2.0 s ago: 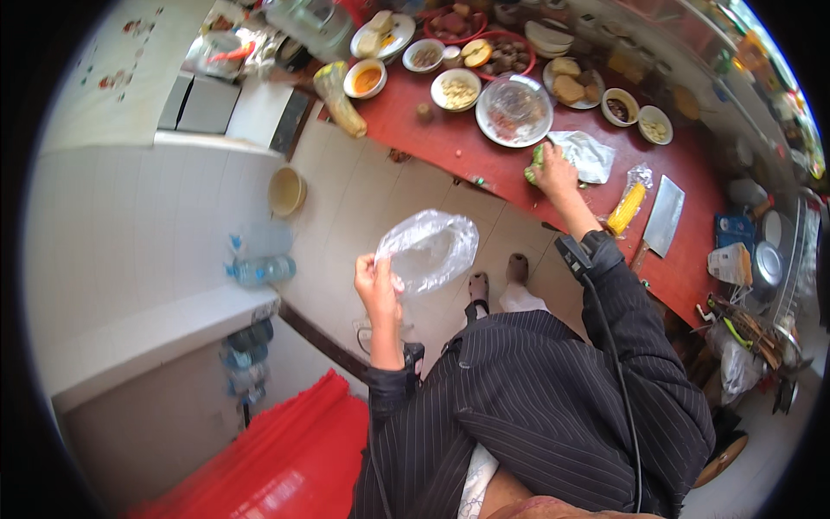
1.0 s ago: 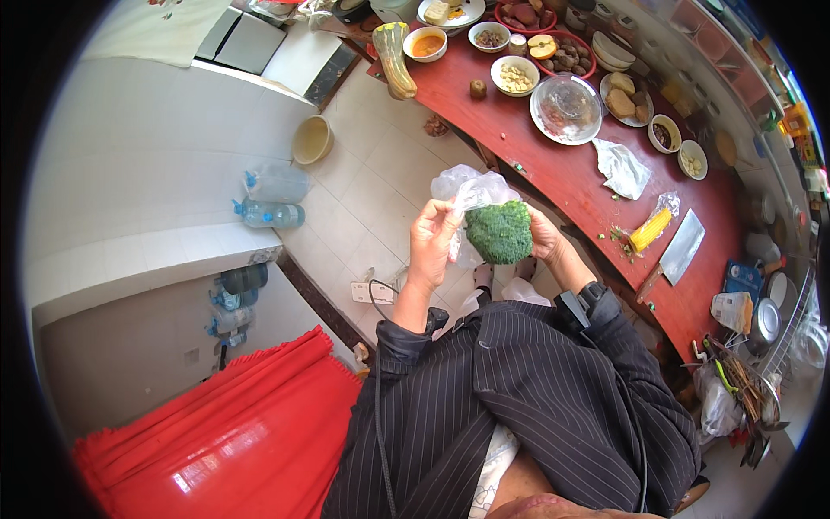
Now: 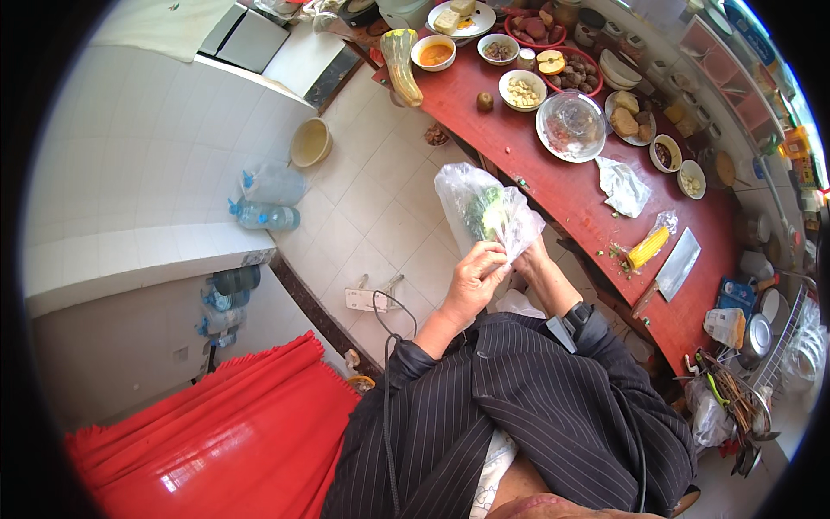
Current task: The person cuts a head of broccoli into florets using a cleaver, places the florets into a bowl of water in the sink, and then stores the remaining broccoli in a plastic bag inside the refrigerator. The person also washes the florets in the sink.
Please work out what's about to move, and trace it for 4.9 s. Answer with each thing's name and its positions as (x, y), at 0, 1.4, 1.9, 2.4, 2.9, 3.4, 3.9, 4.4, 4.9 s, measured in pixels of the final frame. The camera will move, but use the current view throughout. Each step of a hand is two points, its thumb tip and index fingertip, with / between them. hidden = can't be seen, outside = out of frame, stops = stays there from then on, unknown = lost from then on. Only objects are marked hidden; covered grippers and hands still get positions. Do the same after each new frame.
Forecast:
broccoli head: (485, 213) (327, 200) (277, 152) (252, 98) (225, 69) (236, 39) (227, 35) (220, 21) (216, 13)
clear plastic bag: (485, 211) (321, 201) (274, 152) (251, 99) (234, 62) (227, 44) (223, 39) (214, 31) (211, 21)
white patterned door curtain: (156, 23) (156, 23) (156, 23) (156, 23) (156, 23) (156, 23) outside outside outside
left hand: (506, 267)/(505, 262) (277, 215)/(279, 216) (258, 164)/(256, 163) (252, 104)/(252, 101) (231, 53)/(231, 47) (242, 45)/(241, 44) (215, 42)/(217, 44) (212, 29)/(217, 30) (206, 19)/(207, 22)
right hand: (512, 209)/(503, 205) (355, 168)/(364, 171) (283, 133)/(281, 127) (240, 87)/(234, 88) (247, 66)/(241, 59) (218, 38)/(214, 39) outside (227, 0)/(231, 3) (221, 7)/(219, 14)

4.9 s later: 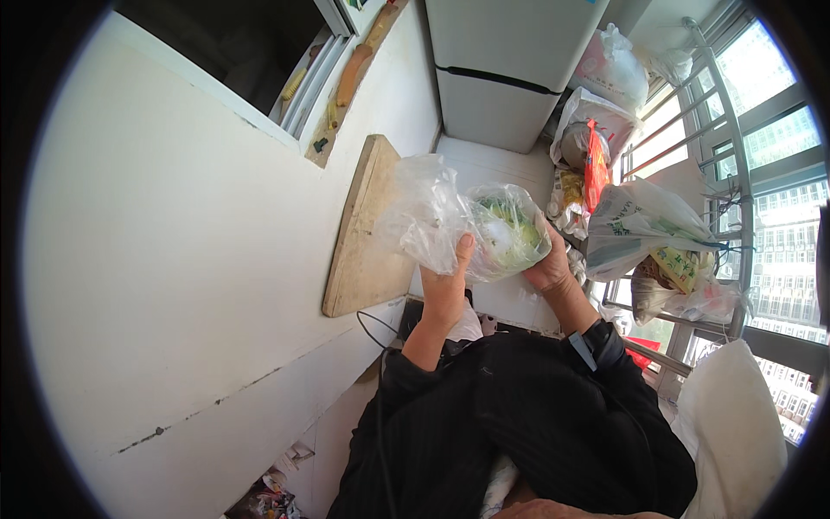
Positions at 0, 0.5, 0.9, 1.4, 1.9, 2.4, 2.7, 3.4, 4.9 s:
broccoli head: (506, 230) (527, 106) (520, 48) (445, 11) (411, 7) (349, 31) (339, 52) (477, 3) hidden
clear plastic bag: (469, 223) (493, 97) (497, 47) (437, 13) (403, 10) (344, 34) (331, 58) (469, 4) hidden
refrigerator door: (508, 36) (508, 36) (508, 36) (508, 36) outside outside outside (651, 36) (667, 136)
left hand: (465, 239)/(457, 225) (502, 117)/(471, 85) (473, 43)/(460, 36) (401, 12)/(419, 6) (376, 20)/(382, 10) (325, 50)/(328, 38) (311, 76)/(313, 64) (444, 5)/(451, 2) outside
right hand: (540, 216)/(513, 204) (554, 100)/(520, 86) (532, 23)/(491, 25) outside outside outside outside (726, 156)/(756, 151) (763, 279)/(770, 297)

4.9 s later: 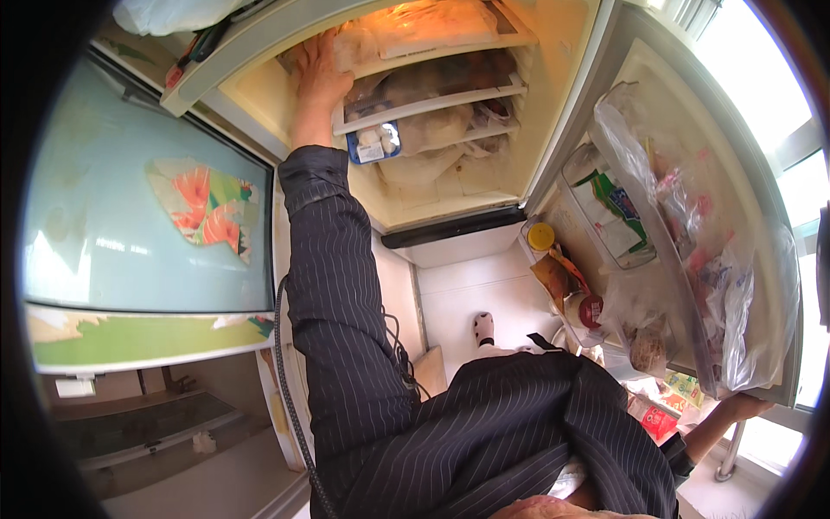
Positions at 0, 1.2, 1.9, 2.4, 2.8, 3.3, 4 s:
refrigerator door: (661, 227) (672, 217) (678, 243) (671, 253) (669, 245) (644, 236) (467, 152)
left hand: (345, 70)/(334, 25) (507, 372)/(499, 354) (592, 414)/(598, 384) (571, 415)/(577, 390) (563, 416)/(567, 393) (543, 419)/(539, 389) (450, 377)/(420, 348)
right hand: (766, 381)/(772, 388) (742, 326)/(756, 320) (735, 371)/(737, 354) (704, 376)/(714, 362) (698, 383)/(707, 368) (669, 400)/(671, 389) (472, 313)/(460, 300)

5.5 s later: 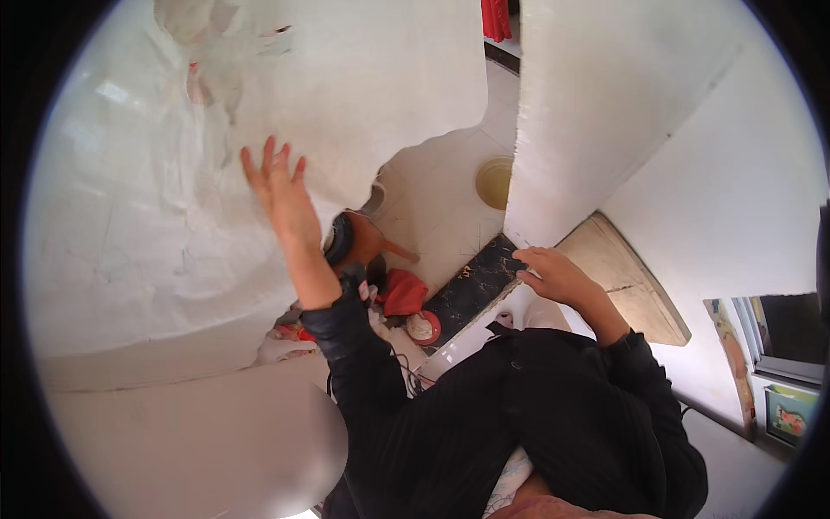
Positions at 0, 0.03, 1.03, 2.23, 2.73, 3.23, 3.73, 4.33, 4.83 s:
white patterned door curtain: (246, 130) (237, 135) (102, 166) hidden (191, 62) stops
left hand: (281, 156)/(253, 147) (262, 165)/(237, 157) (109, 217)/(82, 248) (195, 92)/(178, 99) (227, 47)/(215, 53) (241, 58)/(232, 66) (250, 69)/(244, 79) (257, 82)/(251, 95) (255, 90)/(250, 103)
right hand: (528, 277)/(524, 260) (516, 272)/(511, 256) (373, 164)/(370, 158) (346, 31)/(346, 32) (354, 12)/(352, 14) (305, 25)/(305, 27) (279, 47)/(279, 48) (261, 80)/(256, 81) (259, 78)/(251, 81)

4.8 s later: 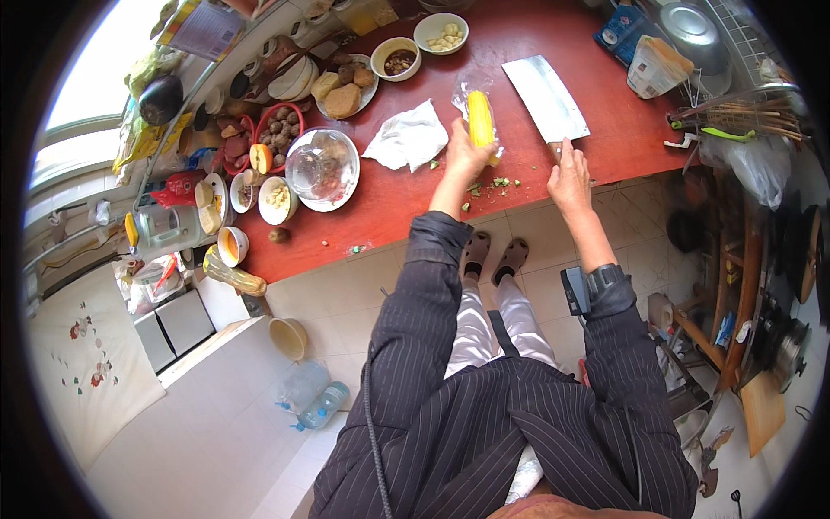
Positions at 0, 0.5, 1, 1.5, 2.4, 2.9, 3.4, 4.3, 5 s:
plastic-wrapped corn cob: (480, 119) (477, 96) stops
cleaver with wooden handle: (546, 104) (578, 164) (562, 196) (512, 196) (506, 201) (474, 202) (523, 220) (683, 468) (683, 477)
small broccoli bits: (490, 187) (490, 187) (489, 184) (483, 185) (494, 190) (456, 184) (510, 200) (692, 450) hidden
left hand: (496, 147)/(459, 122) (430, 168)/(431, 161) (468, 184)/(460, 165) (461, 178)/(453, 159) (433, 175)/(432, 158) (444, 170)/(444, 154) (414, 174)/(421, 145) (702, 407)/(713, 396) (701, 410)/(708, 399)
right hand: (555, 167)/(567, 138) (586, 231)/(587, 229) (569, 256)/(570, 257) (528, 255)/(529, 256) (526, 260)/(526, 259) (499, 255)/(500, 255) (543, 285)/(544, 288) (643, 465)/(639, 463) (656, 466)/(654, 465)

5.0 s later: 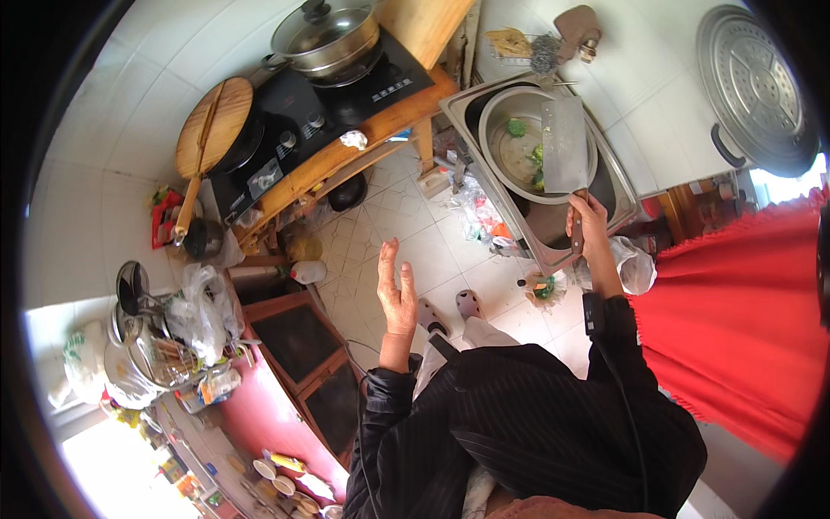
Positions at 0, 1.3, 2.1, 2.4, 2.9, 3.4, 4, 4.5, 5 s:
cleaver with wooden handle: (565, 151) (345, 296) (616, 180) (592, 172) (313, 322) (264, 430) (270, 428) (240, 435) (240, 435)
left hand: (406, 263)/(397, 243) (370, 321)/(344, 294) (554, 129)/(545, 108) (524, 194)/(516, 161) (431, 306)/(431, 284) (315, 404)/(317, 396) (310, 415)/(314, 418) (184, 353)/(188, 321) (128, 334)/(134, 334)
right hand: (570, 196)/(571, 198) (454, 286)/(455, 289) (627, 249)/(625, 248) (614, 232)/(617, 235) (393, 282)/(398, 279) (294, 406)/(295, 394) (298, 303)/(302, 301) (241, 279)/(233, 270) (283, 245)/(271, 232)

